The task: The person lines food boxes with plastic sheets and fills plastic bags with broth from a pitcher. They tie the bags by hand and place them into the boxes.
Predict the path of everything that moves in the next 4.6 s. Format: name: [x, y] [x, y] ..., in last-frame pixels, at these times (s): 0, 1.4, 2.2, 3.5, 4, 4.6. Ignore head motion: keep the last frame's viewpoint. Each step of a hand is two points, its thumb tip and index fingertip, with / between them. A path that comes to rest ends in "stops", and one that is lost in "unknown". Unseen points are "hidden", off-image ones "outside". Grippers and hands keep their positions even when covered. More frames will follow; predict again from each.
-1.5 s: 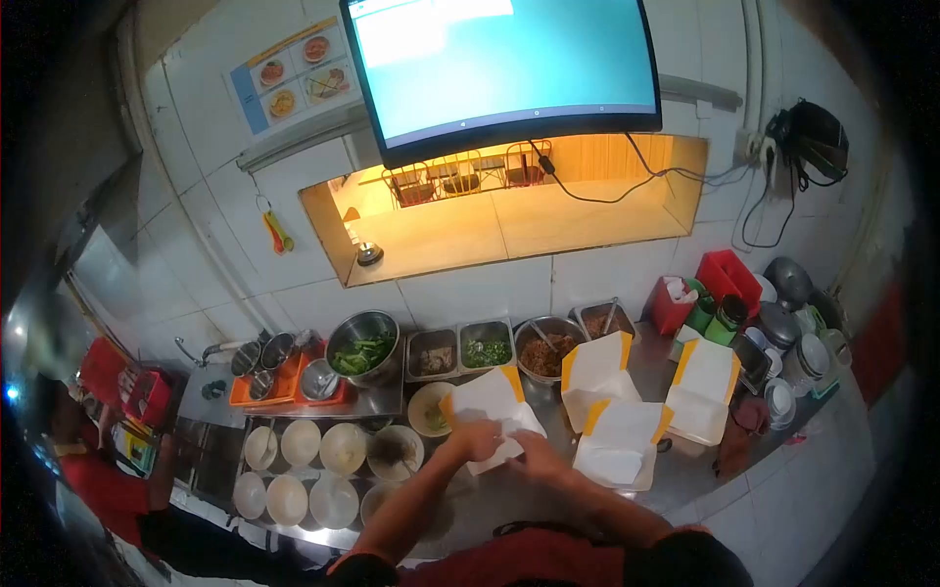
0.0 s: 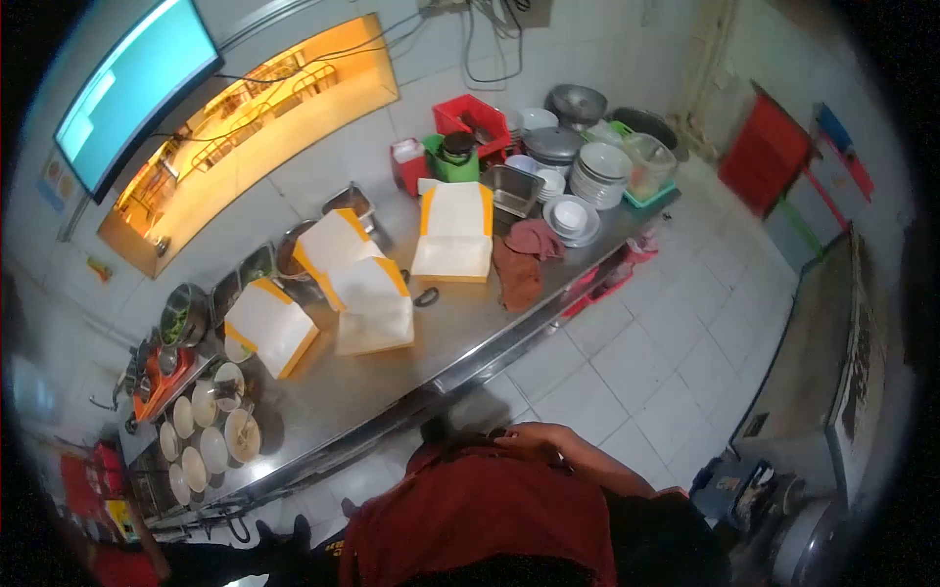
left hand: [425, 472]/[421, 479] [378, 341]/[388, 347] [542, 275]/[532, 281] [528, 255]/[516, 265] [524, 226]/[513, 232] [523, 223]/[511, 230]
right hand: [498, 444]/[510, 446] [567, 398]/[565, 401] [655, 179]/[653, 187] [614, 119]/[614, 117] [607, 120]/[607, 128] [611, 140]/[602, 137]

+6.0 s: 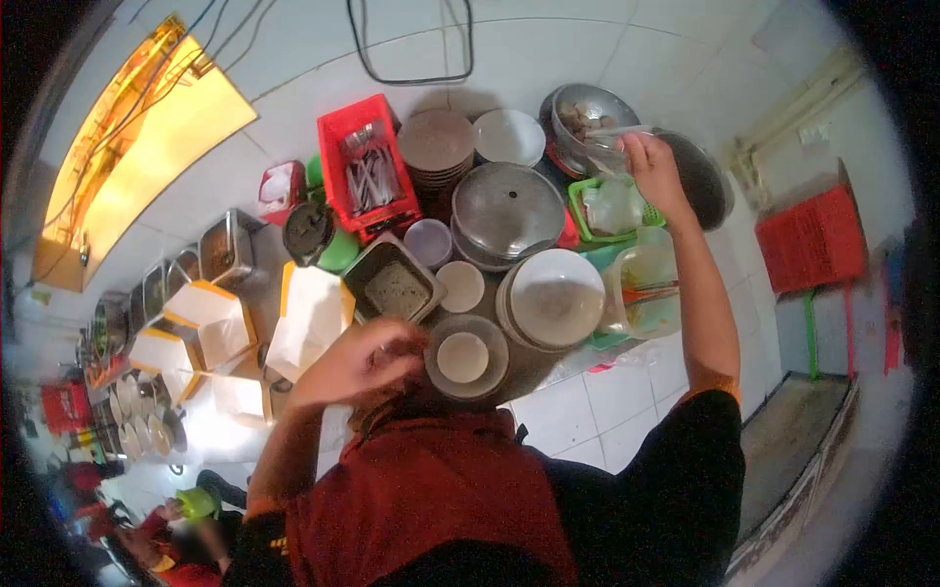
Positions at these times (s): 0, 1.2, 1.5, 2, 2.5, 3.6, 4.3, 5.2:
small clear plastic bag: [605, 148] [375, 409] [374, 402] [294, 406] [349, 500] outside [317, 578] [435, 562]
left hand: [412, 363]/[420, 332] [337, 397]/[348, 396] [341, 384]/[356, 401] [270, 416]/[286, 407] [322, 496]/[331, 489] outside outside/[310, 586] [424, 553]/[420, 552]
right hand: [622, 138]/[621, 141] [514, 399]/[511, 419] [522, 360]/[519, 366] [614, 178]/[616, 164] [332, 506]/[309, 481] outside [325, 576]/[330, 572] [450, 556]/[453, 552]

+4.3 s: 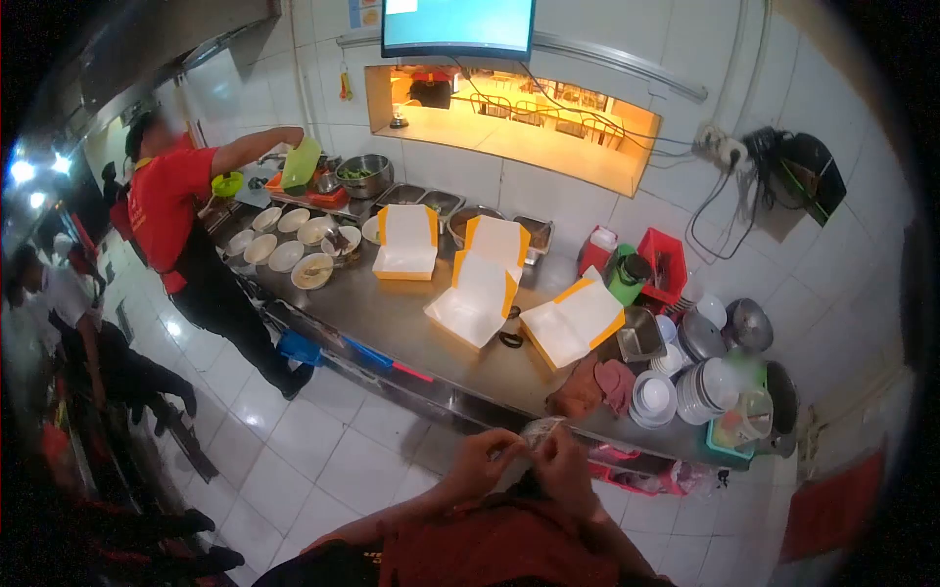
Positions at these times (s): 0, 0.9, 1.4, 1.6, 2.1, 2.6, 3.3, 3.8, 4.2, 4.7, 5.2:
small clear plastic bag: [538, 436] [631, 478] [728, 467] [740, 464] [729, 449] [714, 436] [752, 451] [772, 432] [774, 406] [768, 386] [756, 381]
translucent plastic broth pitcher: hidden hidden hidden hidden hidden hidden [777, 401] [758, 398] [801, 367] [798, 386] [808, 389]
left hand: [520, 439]/[514, 444] [629, 465]/[629, 461] [731, 467]/[725, 468] [737, 463]/[738, 458] [726, 448]/[727, 435] [713, 433]/[711, 424] [751, 441]/[745, 444] [771, 418]/[766, 428] [777, 395]/[768, 397] [768, 377]/[765, 378] [755, 383]/[754, 370]
right hand: [538, 442]/[546, 442] [645, 475]/[651, 470] [724, 476]/[724, 476] [744, 464]/[746, 465] [781, 403]/[783, 408] [781, 397]/[776, 398] [777, 398]/[777, 401] [765, 402]/[761, 404] [809, 373]/[805, 374] [811, 385]/[805, 387] [821, 398]/[817, 396]

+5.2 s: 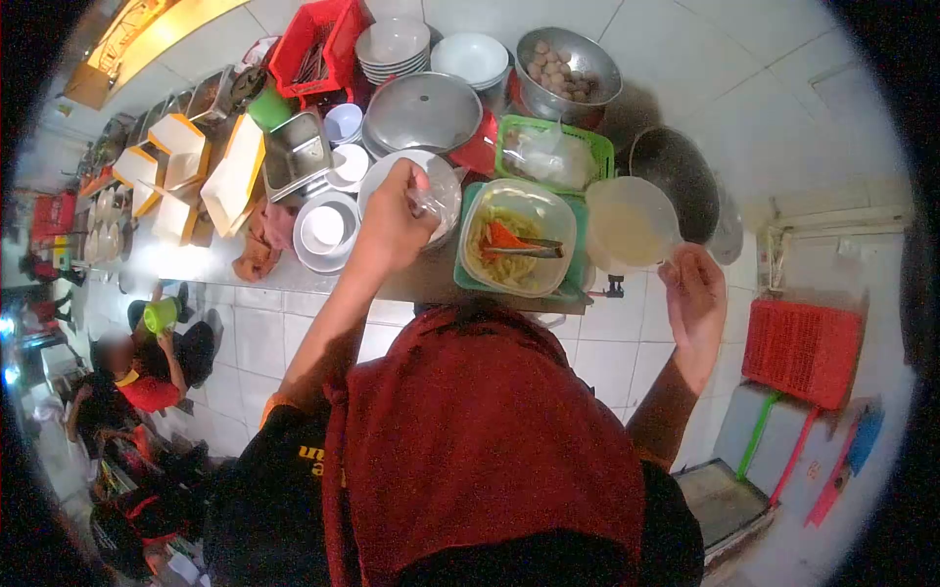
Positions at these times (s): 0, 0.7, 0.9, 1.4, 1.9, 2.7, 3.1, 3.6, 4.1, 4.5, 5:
small clear plastic bag: [436, 203] [467, 207] [494, 210] [535, 231] [528, 244] [536, 249] [534, 241] [567, 240] [573, 226] [597, 214] [624, 220]
translucent plastic broth pitcher: [630, 225] [588, 202] [570, 214] [588, 214] [588, 214] [588, 214] [588, 214] [588, 214] [573, 217] [655, 214] [673, 235]
left hand: [432, 205]/[420, 181] [453, 194]/[448, 189] [472, 198]/[464, 191] [532, 216]/[526, 211] [508, 234]/[508, 227] [520, 249]/[517, 233] [531, 234]/[521, 221] [561, 214]/[559, 212] [565, 204]/[559, 203] [593, 193]/[587, 192] [628, 200]/[621, 198]
right hand: [690, 253]/[679, 243] [619, 218]/[610, 216] [600, 222]/[590, 223] [541, 235]/[555, 221] [542, 242]/[559, 235] [547, 248]/[561, 233] [552, 234]/[561, 231] [586, 229]/[586, 239] [600, 227]/[603, 239] [692, 226]/[686, 239] [705, 238]/[697, 241]

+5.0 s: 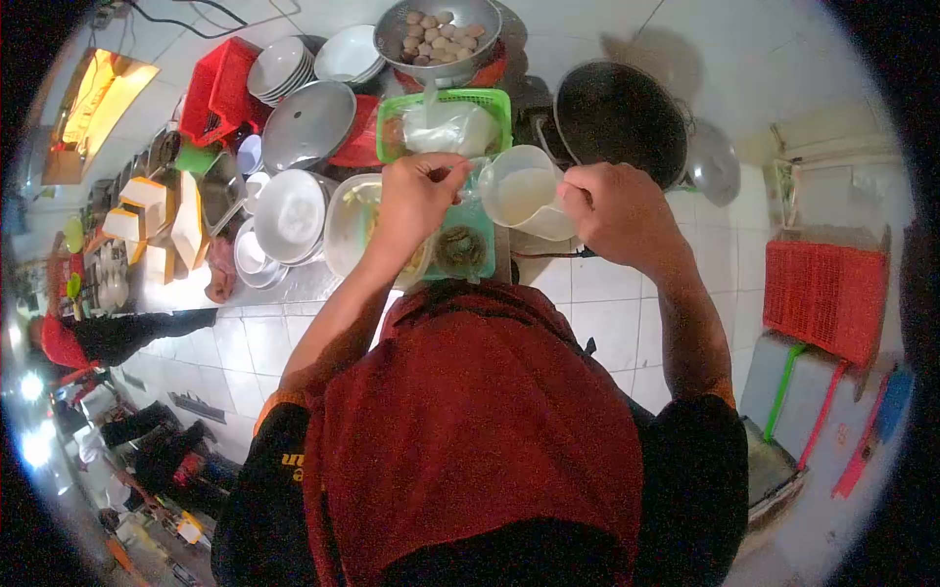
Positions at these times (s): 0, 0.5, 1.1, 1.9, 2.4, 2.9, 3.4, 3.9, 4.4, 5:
small clear plastic bag: [470, 188] [482, 199] [477, 206] [474, 218] [472, 221] [470, 224] [449, 194] [373, 161] [244, 289] [239, 341]
translucent plastic broth pitcher: [527, 192] [531, 203] [523, 208] [512, 212] [508, 216] [505, 218] [508, 193] [472, 178] [419, 196] [338, 227]
left hand: [466, 163]/[465, 162] [479, 174]/[479, 172] [478, 178]/[476, 176] [478, 185]/[476, 184] [471, 188]/[472, 187] [468, 192]/[467, 191] [438, 168]/[438, 166] [332, 141]/[337, 136] [221, 279]/[223, 272] [241, 335]/[243, 333]
right hand: [568, 187]/[569, 193] [557, 187]/[568, 186] [552, 190]/[564, 188] [534, 200]/[543, 190] [534, 208]/[543, 194] [527, 214]/[537, 202] [554, 200]/[561, 212] [507, 187]/[509, 199] [346, 219]/[343, 186] [224, 338]/[229, 335]

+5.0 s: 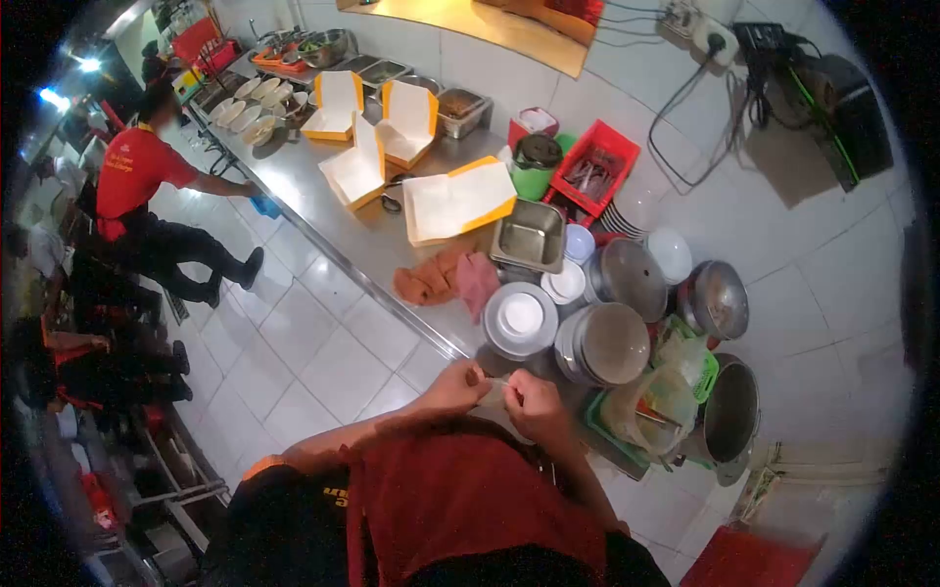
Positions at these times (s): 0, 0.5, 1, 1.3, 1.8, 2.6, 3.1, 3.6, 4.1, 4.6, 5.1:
small clear plastic bag: [495, 393] [458, 367] [457, 355] [438, 352] [396, 309] [306, 196] [268, 239] [382, 300] [398, 271] [410, 248] hidden
left hand: [485, 384]/[480, 381] [450, 352]/[449, 342] [449, 338]/[443, 332] [439, 334]/[418, 322] [400, 269]/[398, 265] [322, 172]/[330, 155] [284, 223]/[286, 207] [388, 295]/[389, 286] [399, 262]/[395, 255] [408, 243]/[402, 237] [417, 135]/[419, 124]
right hand: [506, 385]/[513, 387] [473, 359]/[481, 370] [476, 349]/[479, 345] [458, 345]/[468, 346] [403, 276]/[411, 255] [302, 146]/[364, 151] [257, 205]/[274, 150] [395, 289]/[420, 298] [438, 246]/[454, 277] [447, 236]/[464, 251] [399, 114]/[401, 127]

